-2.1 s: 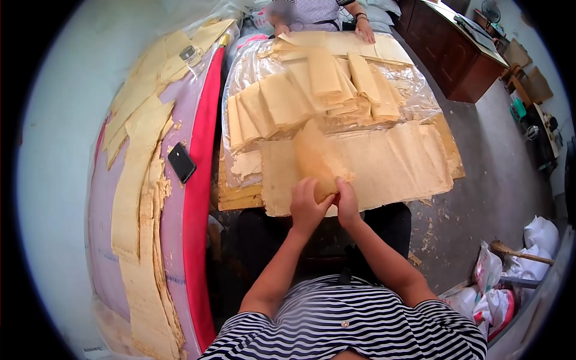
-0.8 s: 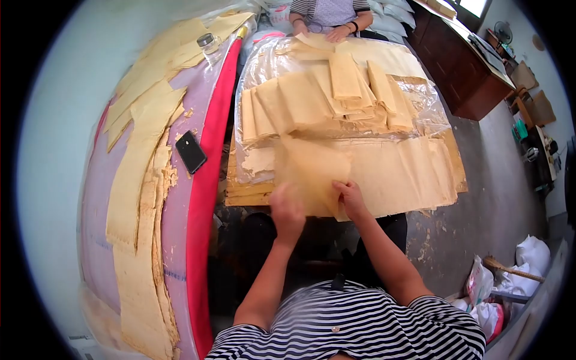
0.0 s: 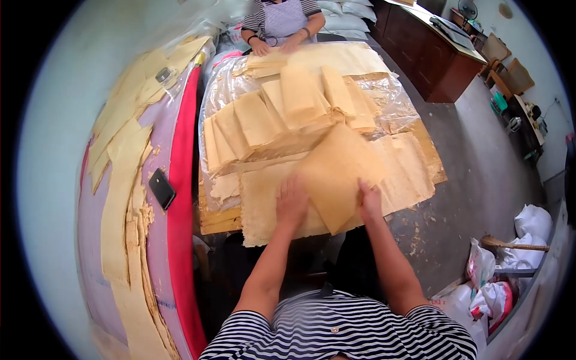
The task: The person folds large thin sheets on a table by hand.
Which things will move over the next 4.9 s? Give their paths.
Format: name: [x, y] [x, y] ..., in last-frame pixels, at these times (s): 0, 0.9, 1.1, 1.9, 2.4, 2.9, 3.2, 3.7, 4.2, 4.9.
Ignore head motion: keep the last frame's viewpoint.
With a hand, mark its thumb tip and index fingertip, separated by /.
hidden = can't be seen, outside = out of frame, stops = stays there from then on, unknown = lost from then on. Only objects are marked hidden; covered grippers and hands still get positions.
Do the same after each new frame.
thin tan sheet: [344, 175] [497, 126] [473, 99] [321, 204] [328, 193] [318, 188] [313, 192] [302, 192] [305, 183] [296, 176]
left hand: [309, 196]/[299, 178] [304, 197]/[293, 177] [290, 197]/[278, 176] [257, 213]/[259, 205] [320, 214]/[324, 196] [312, 218]/[313, 203] [290, 195]/[284, 181] [295, 209]/[286, 196] [317, 191]/[315, 174] [289, 172]/[290, 160]
right hand: [364, 179]/[362, 175] [532, 109]/[527, 102] [461, 97]/[452, 105] [381, 218]/[370, 213] [374, 203]/[376, 194] [323, 223]/[316, 205] [323, 229]/[314, 209] [312, 223]/[318, 211] [335, 190]/[339, 185] [333, 176]/[330, 170]

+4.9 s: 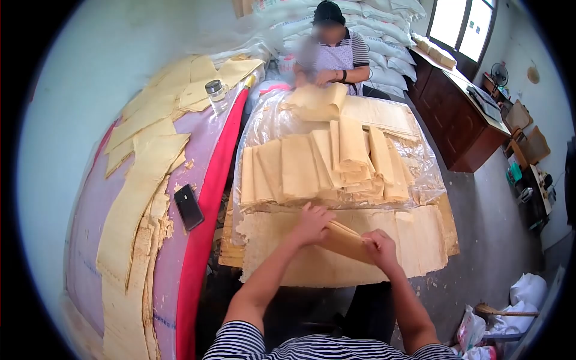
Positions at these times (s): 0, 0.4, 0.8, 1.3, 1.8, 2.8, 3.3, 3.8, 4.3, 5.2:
thin tan sheet: [344, 239] [301, 161] [302, 166] stops
left hand: [326, 228]/[329, 216] [294, 186]/[289, 177] [282, 197]/[276, 184] [285, 192]/[280, 175] [359, 208]/[369, 165] unknown
right hand: [368, 241]/[367, 235] [354, 250]/[357, 239] [375, 220]/[400, 187] unknown

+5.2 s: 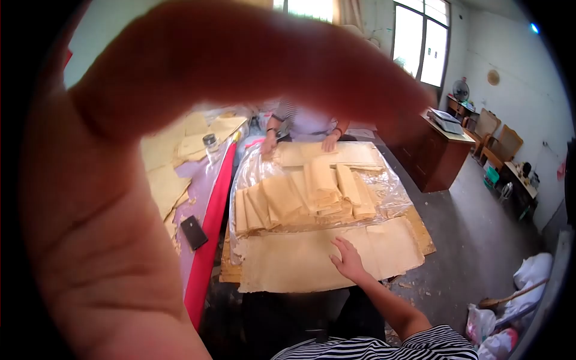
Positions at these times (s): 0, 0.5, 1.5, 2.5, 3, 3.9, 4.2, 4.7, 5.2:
right hand: [332, 257]/[334, 242] [334, 268]/[335, 254] [341, 248]/[342, 241] [323, 269]/[324, 263] [360, 256]/[364, 249] [353, 254]/[360, 241] [333, 222]/[341, 209] [381, 208]/[390, 199] [383, 207]/[391, 199]

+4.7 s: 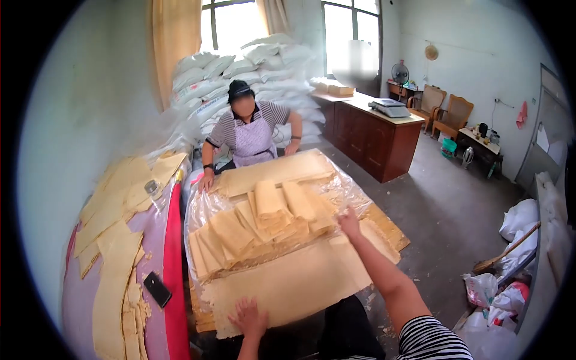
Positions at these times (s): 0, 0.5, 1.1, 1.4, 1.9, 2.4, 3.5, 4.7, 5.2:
thin tan sheet: [301, 280] [301, 280] [301, 280] [301, 280] [301, 280] [293, 284] [309, 281] [315, 280] [313, 277]
left hand: [267, 313]/[253, 301] [267, 315]/[253, 303] [267, 313]/[253, 300] [267, 314]/[254, 301] [255, 328]/[254, 314] [228, 328]/[226, 324] [281, 301]/[272, 289] [299, 313]/[296, 298] [307, 302]/[307, 288]
right hand: [339, 217]/[346, 205] [340, 217]/[347, 206] [281, 279]/[276, 267] [288, 323]/[279, 313] [287, 322]/[276, 313] [273, 321]/[275, 309] [330, 301]/[330, 303] [353, 268]/[349, 268] [360, 271]/[357, 269]

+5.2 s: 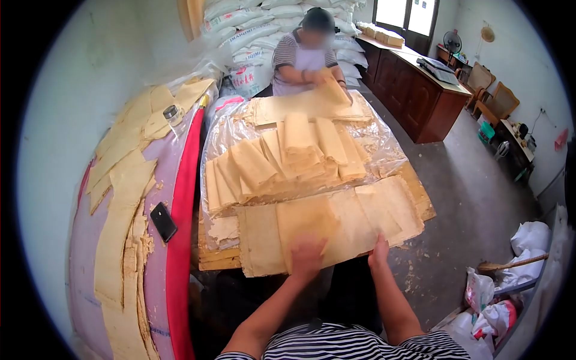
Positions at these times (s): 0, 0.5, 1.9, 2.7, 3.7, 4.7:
thin tan sheet: [331, 227] [312, 223] [290, 239] [292, 246] [291, 242] [299, 235]
left hand: [320, 254]/[323, 239] [314, 261]/[314, 244] [276, 219]/[270, 203] [290, 227]/[293, 221] [278, 148]/[278, 133] [265, 228]/[261, 221]
right hand: [382, 232]/[378, 228] [316, 254]/[309, 238] [310, 269]/[304, 265] [304, 274]/[301, 267] [321, 265]/[316, 259] [325, 233]/[330, 235]

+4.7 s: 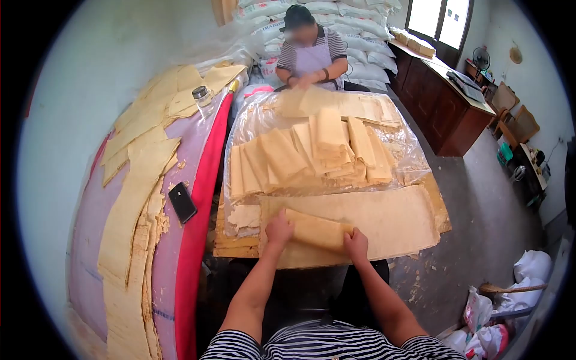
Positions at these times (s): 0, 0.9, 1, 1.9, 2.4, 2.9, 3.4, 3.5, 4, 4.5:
thin tan sheet: [318, 231] [320, 231] [321, 231] [296, 146] stops
thin tan sheet: [364, 220] [364, 220] [364, 220] [364, 220] [364, 220] [364, 220] [364, 220] [364, 220] [335, 236] [319, 230]
left hand: [288, 220]/[284, 213] [308, 226]/[305, 211] [306, 224]/[304, 211] [273, 236]/[265, 228] [268, 251]/[266, 247] [270, 238]/[266, 237] [272, 261]/[263, 254] [273, 262]/[264, 255] [273, 251]/[272, 249] [290, 247]/[291, 241]
right hand: [346, 232]/[351, 235] [328, 239]/[336, 221] [333, 236]/[340, 220] [326, 260]/[333, 240] [291, 263]/[292, 244] [294, 262]/[292, 244] [293, 265]/[293, 245] [293, 264]/[292, 245] [288, 265]/[291, 247] [300, 236]/[303, 241]

